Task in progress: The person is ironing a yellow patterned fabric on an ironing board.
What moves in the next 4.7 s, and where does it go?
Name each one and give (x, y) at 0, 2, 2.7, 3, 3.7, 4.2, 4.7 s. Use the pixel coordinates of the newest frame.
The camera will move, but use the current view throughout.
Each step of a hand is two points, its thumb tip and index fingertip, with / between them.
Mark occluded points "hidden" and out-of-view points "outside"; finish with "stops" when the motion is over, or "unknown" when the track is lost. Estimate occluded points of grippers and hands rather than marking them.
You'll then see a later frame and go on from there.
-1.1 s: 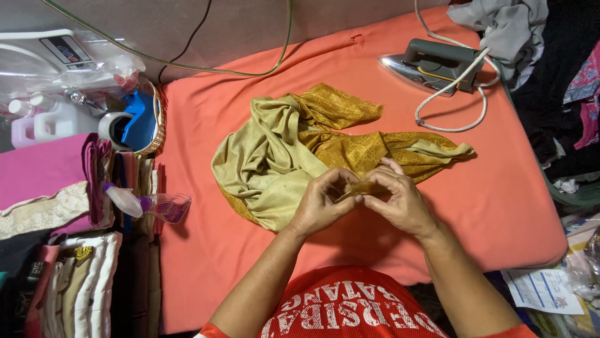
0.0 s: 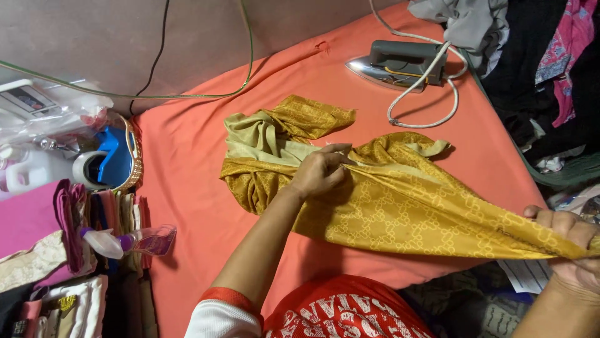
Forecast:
yellow patterned fabric: (361, 188) (372, 150) (263, 101) (279, 145) (287, 161) (289, 162) (308, 175)
left hand: (341, 169)/(349, 162) (308, 179)/(304, 139) (191, 150)/(180, 128) (248, 215)/(246, 214) (272, 160)/(274, 143) (253, 188)/(253, 182) (306, 246)/(302, 236)
right hand: (570, 254)/(573, 263) (599, 159)/(587, 160) (425, 111)/(421, 106) (435, 161)/(427, 155) (447, 186)/(437, 178) (449, 184)/(443, 177) (495, 182)/(489, 181)

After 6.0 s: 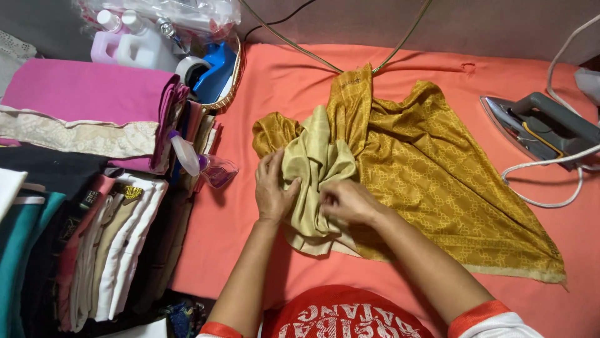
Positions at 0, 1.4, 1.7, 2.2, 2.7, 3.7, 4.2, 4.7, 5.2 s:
yellow patterned fabric: (389, 178) (371, 172) (376, 173) (380, 174) (371, 168) (380, 170) (381, 173) (377, 181) (382, 185)
left hand: (294, 177)/(276, 151) (274, 180)/(253, 177) (275, 193)/(262, 191) (271, 196)/(264, 186) (282, 196)/(283, 181) (294, 212)/(298, 189) (295, 229)/(297, 211) (303, 217)/(307, 210) (309, 222)/(312, 232)
right hand: (326, 208)/(327, 199) (308, 181)/(307, 171) (339, 163)/(351, 145) (328, 166)/(335, 160) (292, 159)/(286, 152) (338, 122)/(351, 108) (335, 174)/(335, 170) (322, 220)/(313, 200) (305, 118)/(308, 113)

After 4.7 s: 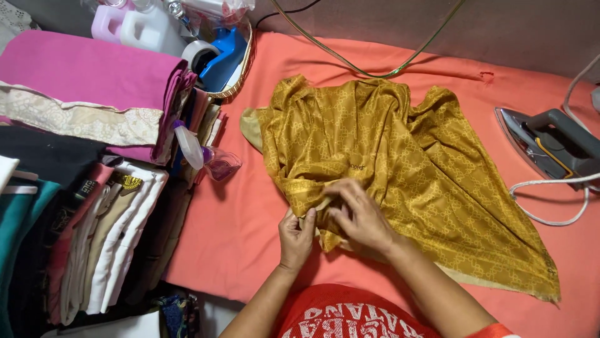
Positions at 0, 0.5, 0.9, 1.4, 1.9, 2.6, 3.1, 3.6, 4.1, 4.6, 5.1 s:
left hand: (312, 209)/(317, 202) (317, 214)/(319, 224) (330, 221)/(332, 216) (340, 244)/(317, 192) (296, 172)/(278, 153) (287, 161)/(289, 160) (267, 189)/(268, 187) (315, 202)/(315, 202) (296, 193)/(301, 202) (278, 192)/(288, 201) (303, 207)/(311, 207)
right hand: (332, 214)/(325, 192) (328, 106)/(332, 101) (318, 182)/(326, 180) (334, 210)/(340, 196) (349, 222)/(348, 215) (365, 211)/(358, 203) (361, 211)/(356, 200) (337, 235)/(329, 218) (358, 169)/(356, 165) (344, 164)/(343, 156) (341, 168)/(337, 162)

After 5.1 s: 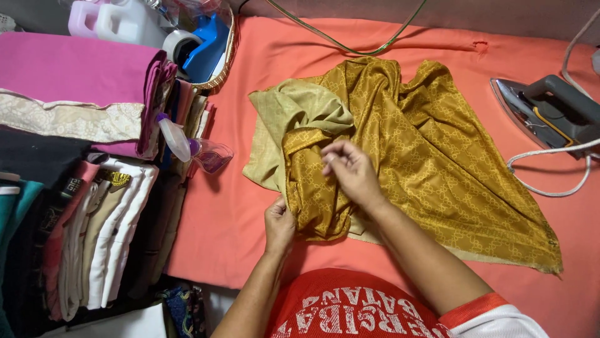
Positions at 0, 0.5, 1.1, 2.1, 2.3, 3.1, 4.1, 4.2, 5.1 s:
left hand: (298, 197)/(306, 197) (319, 210)/(317, 205) (325, 210)/(325, 204) (282, 192)/(252, 176) (283, 174)/(244, 148) (287, 170)/(289, 180) (332, 189)/(337, 178) (333, 191)/(339, 180) (344, 199)/(345, 187)
right hand: (331, 154)/(327, 149) (365, 140)/(361, 141) (356, 173)/(359, 170) (335, 207)/(335, 204) (337, 204)/(336, 207) (355, 193)/(350, 201) (344, 198)/(340, 189) (344, 199)/(340, 192) (349, 190)/(346, 174)

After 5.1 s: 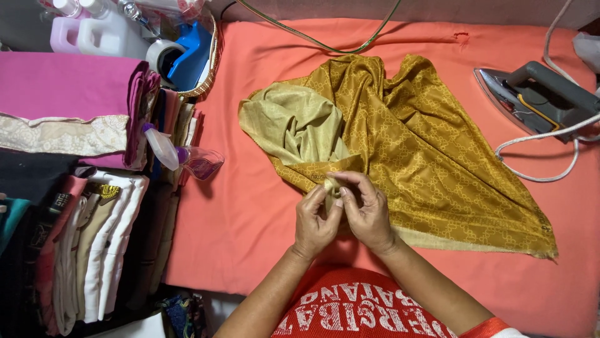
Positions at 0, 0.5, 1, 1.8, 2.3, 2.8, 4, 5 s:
yellow patterned fabric: (375, 153) (375, 149) (365, 147) (385, 129) (381, 145) (375, 151) (388, 144) (415, 166)
left hand: (339, 198)/(339, 186) (229, 137)/(239, 133) (138, 126)/(138, 116) (121, 127)/(118, 113) (114, 120)/(112, 104) (129, 117)/(142, 90) (90, 124)/(97, 97) (295, 208)/(295, 210)
right hand: (344, 189)/(339, 174) (373, 207)/(368, 196) (371, 214)/(370, 205) (476, 207)/(479, 201) (486, 197)/(532, 191) unknown

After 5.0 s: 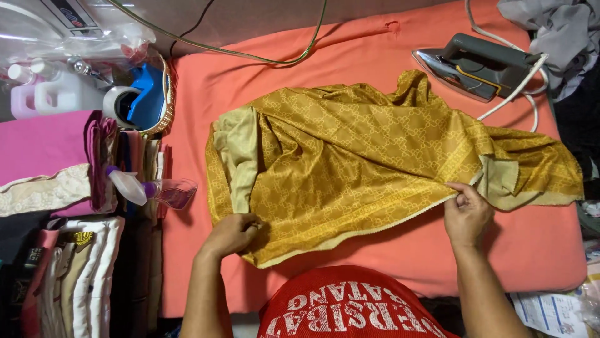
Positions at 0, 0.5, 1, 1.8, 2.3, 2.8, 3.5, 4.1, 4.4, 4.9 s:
yellow patterned fabric: (361, 160) (361, 162) (365, 159) (382, 179) (383, 169) (284, 35) (297, 84) (320, 114) (318, 113) (313, 114)
left hand: (258, 227)/(261, 228) (378, 265)/(366, 218) (372, 210)/(375, 197) (307, 115)/(304, 106) (300, 97)/(301, 104) outside (117, 57)/(123, 54) (190, 135)/(189, 143) (180, 133)/(185, 132) (171, 135)/(186, 135)
right hand: (453, 199)/(449, 185) (425, 192)/(435, 189) (421, 198)/(429, 191) (457, 238)/(450, 204) (457, 210)/(445, 177) outside (455, 34)/(458, 23) (464, 142)/(460, 133) (471, 154)/(460, 142) (460, 162)/(455, 157)

